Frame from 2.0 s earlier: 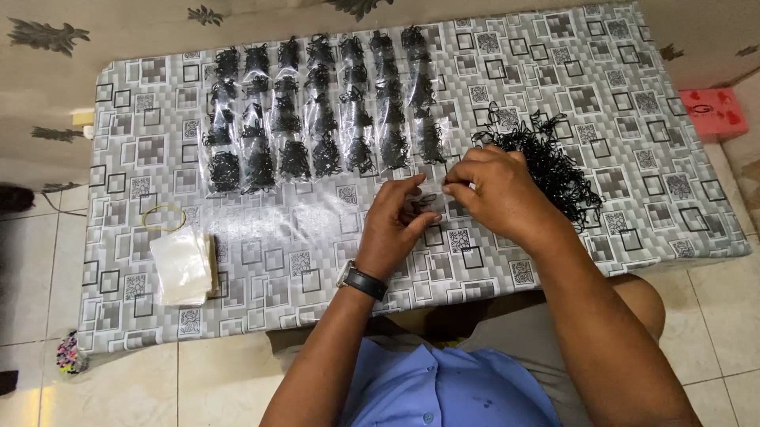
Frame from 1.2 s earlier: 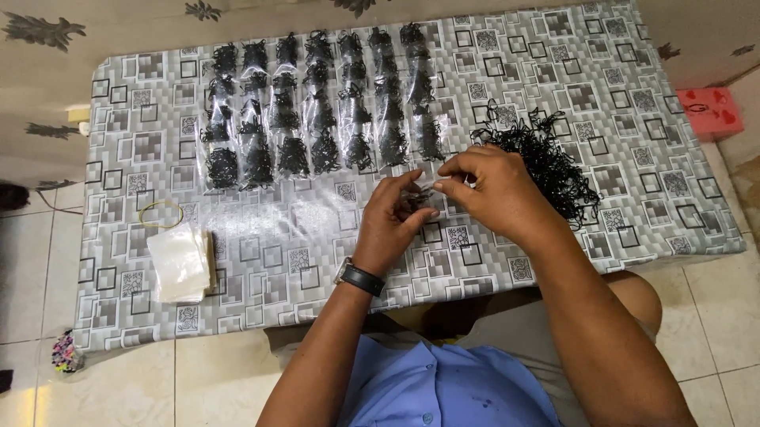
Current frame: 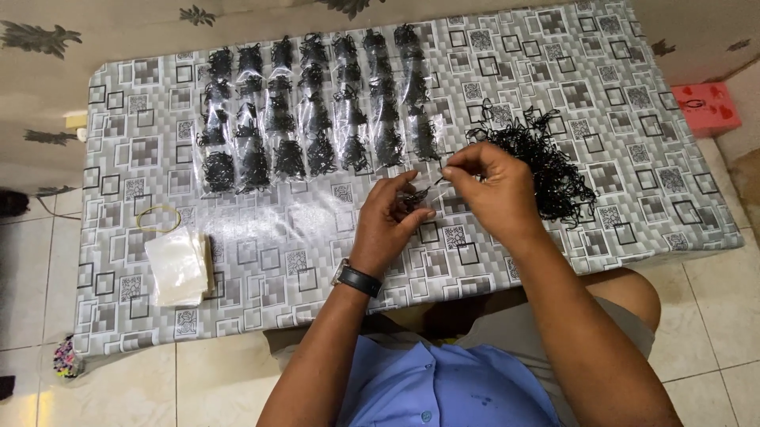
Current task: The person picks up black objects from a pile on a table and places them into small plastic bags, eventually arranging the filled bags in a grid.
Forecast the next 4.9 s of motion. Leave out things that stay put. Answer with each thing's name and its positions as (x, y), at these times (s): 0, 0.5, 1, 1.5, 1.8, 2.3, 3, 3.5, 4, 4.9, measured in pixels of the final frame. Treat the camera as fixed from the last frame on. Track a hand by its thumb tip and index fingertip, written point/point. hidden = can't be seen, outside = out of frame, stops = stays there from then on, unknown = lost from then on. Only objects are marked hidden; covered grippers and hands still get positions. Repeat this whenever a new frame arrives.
right hand: (446, 172)/(445, 161) (442, 179)/(433, 169) (489, 164)/(496, 141) (481, 168)/(479, 158) (442, 180)/(437, 167) (448, 174)/(432, 162) (504, 167)/(498, 161) (454, 184)/(454, 166) (455, 175)/(448, 164) (445, 180)/(433, 176)

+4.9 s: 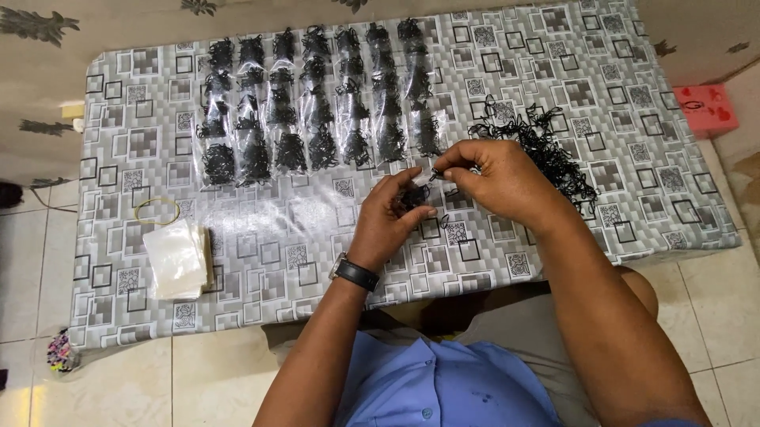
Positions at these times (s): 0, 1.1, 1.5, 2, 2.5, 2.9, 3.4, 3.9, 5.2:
left hand: (435, 211)/(419, 166) (424, 206)/(410, 168) (422, 202)/(415, 181) (426, 210)/(421, 180) (428, 216)/(426, 183) (428, 212)/(424, 181) (428, 215)/(425, 184) stops
right hand: (450, 173)/(438, 169) (444, 194)/(436, 174) (471, 198)/(473, 185) (482, 183)/(480, 172) (440, 174)/(429, 160) (479, 177)/(480, 149) (482, 175)/(475, 170) (437, 179)/(434, 174) (438, 182)/(427, 174)

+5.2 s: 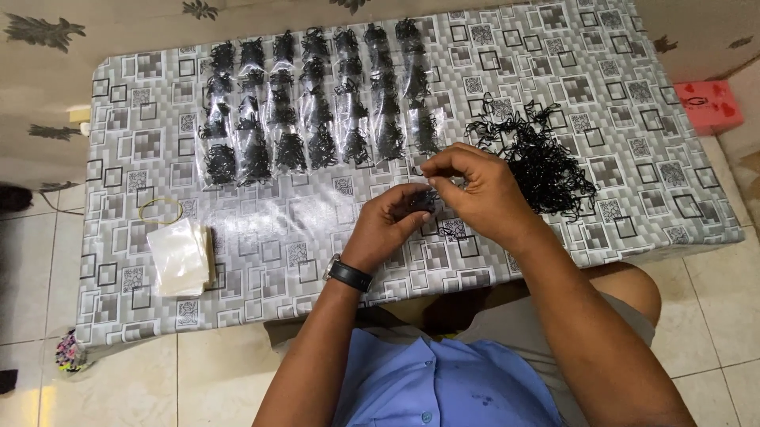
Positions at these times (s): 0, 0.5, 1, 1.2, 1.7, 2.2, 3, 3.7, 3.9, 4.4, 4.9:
small clear bag of black rubber bands: (422, 200) (410, 192) (405, 195) (409, 198) (412, 198) (413, 198) (404, 179) (405, 174) (400, 173) (392, 174) (364, 185)
left hand: (426, 216)/(427, 185) (421, 208)/(415, 180) (411, 198)/(408, 186) (417, 201)/(413, 185) (425, 213)/(421, 194) (422, 209)/(420, 186) (416, 192)/(414, 165) (414, 191)/(413, 164) (413, 189)/(408, 161) (400, 181)/(394, 159) (375, 188)/(370, 172)
right hand: (435, 180)/(423, 171) (462, 185)/(450, 169) (476, 191)/(478, 188) (469, 193)/(476, 181) (471, 189)/(467, 184) (514, 181)/(512, 173) (445, 159)/(441, 143) (430, 161)/(413, 156) (449, 161)/(430, 153) (451, 210)/(465, 189) (447, 217)/(454, 198)

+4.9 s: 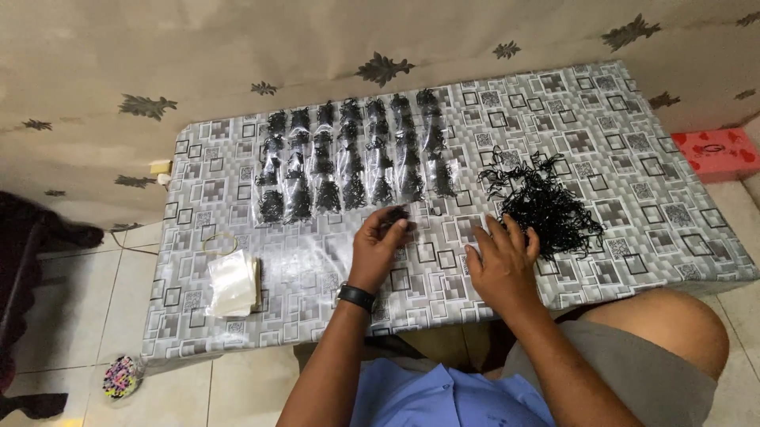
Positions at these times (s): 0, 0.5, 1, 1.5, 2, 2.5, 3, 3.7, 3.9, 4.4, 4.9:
small clear bag of black rubber bands: (395, 218) (382, 218) (357, 207) (359, 188) stops
empty clear plastic bag: (232, 282) (232, 282) (232, 282) (232, 282) (232, 282) (232, 282) (232, 282) (232, 282) (234, 274) (235, 277) (284, 249)
pile of black rubber bands: (546, 208) (546, 208) (546, 208) (546, 208) (546, 208) (546, 208) (537, 209) (531, 207) stops
left hand: (404, 222)/(401, 209) (388, 221)/(385, 209) (370, 214)/(347, 193) (368, 193)/(342, 166) (402, 221)/(389, 193) (458, 270)/(496, 243) (440, 316)/(456, 315) (251, 285)/(244, 275) (243, 283)/(240, 279) (228, 281)/(230, 276) (299, 261)/(296, 250)
right hand: (469, 249)/(475, 233) (435, 246)/(442, 222) (462, 245)/(476, 220) (462, 244)/(474, 220) (462, 241)/(481, 218) (463, 204)/(481, 173) (523, 198)/(522, 190) (535, 201)/(534, 187) (525, 199)/(542, 180) (539, 199)/(541, 188) (548, 229)/(548, 218)

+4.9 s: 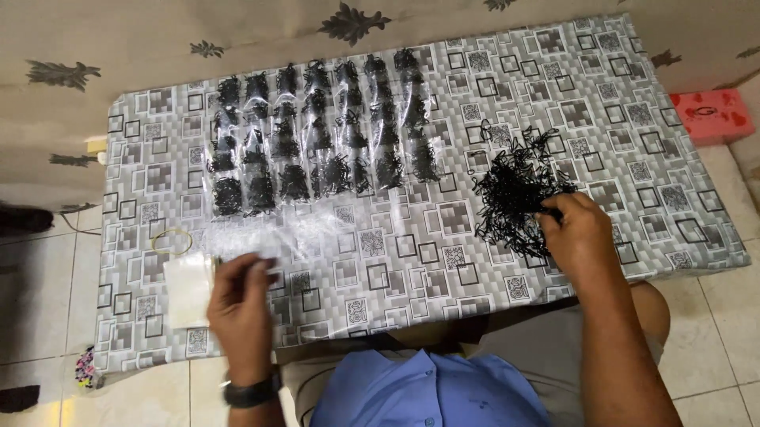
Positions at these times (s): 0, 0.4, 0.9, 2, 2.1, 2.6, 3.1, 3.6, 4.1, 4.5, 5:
empty clear plastic bag: (243, 255) (327, 234) (326, 236) (329, 232) (328, 227) (388, 193) stops
left hand: (261, 269)/(257, 257) (344, 253)/(339, 240) (344, 256)/(340, 244) (341, 254)/(339, 244) (342, 244)/(339, 236) (400, 199)/(400, 198) (399, 200)/(401, 194) (399, 200)/(401, 195) (397, 199)/(400, 194) (403, 204)/(402, 196) (402, 203)/(401, 194)
right hand: (540, 218)/(541, 205) (547, 200)/(537, 181) (541, 191)/(535, 182) (502, 163)/(515, 149) (501, 184)/(507, 166) (504, 170)/(507, 151) (506, 198)/(511, 189) (544, 188)/(537, 178) (543, 177)/(539, 165) (541, 235)/(562, 211) (532, 198)/(538, 188)

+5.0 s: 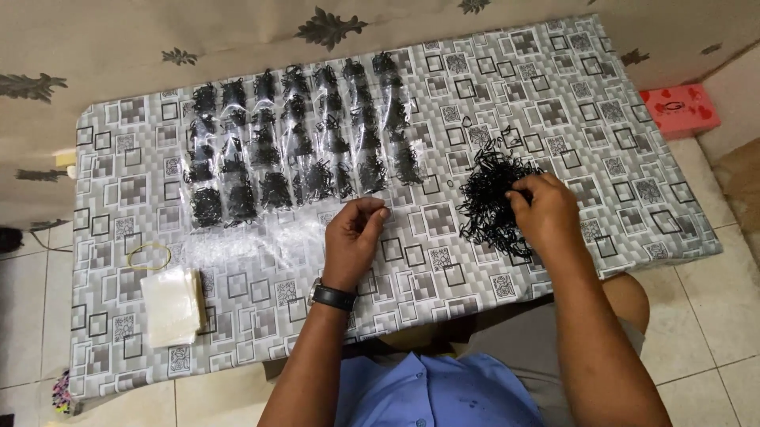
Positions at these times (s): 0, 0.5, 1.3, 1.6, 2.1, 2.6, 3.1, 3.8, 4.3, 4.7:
right hand: (511, 198)/(517, 188) (536, 188)/(530, 180) (528, 187)/(530, 179) (534, 181)/(531, 183) (525, 183)/(521, 177) (508, 180)/(504, 175) (516, 180)/(518, 181) (523, 183)/(527, 190) (521, 183)/(521, 173) (501, 180)/(503, 177)

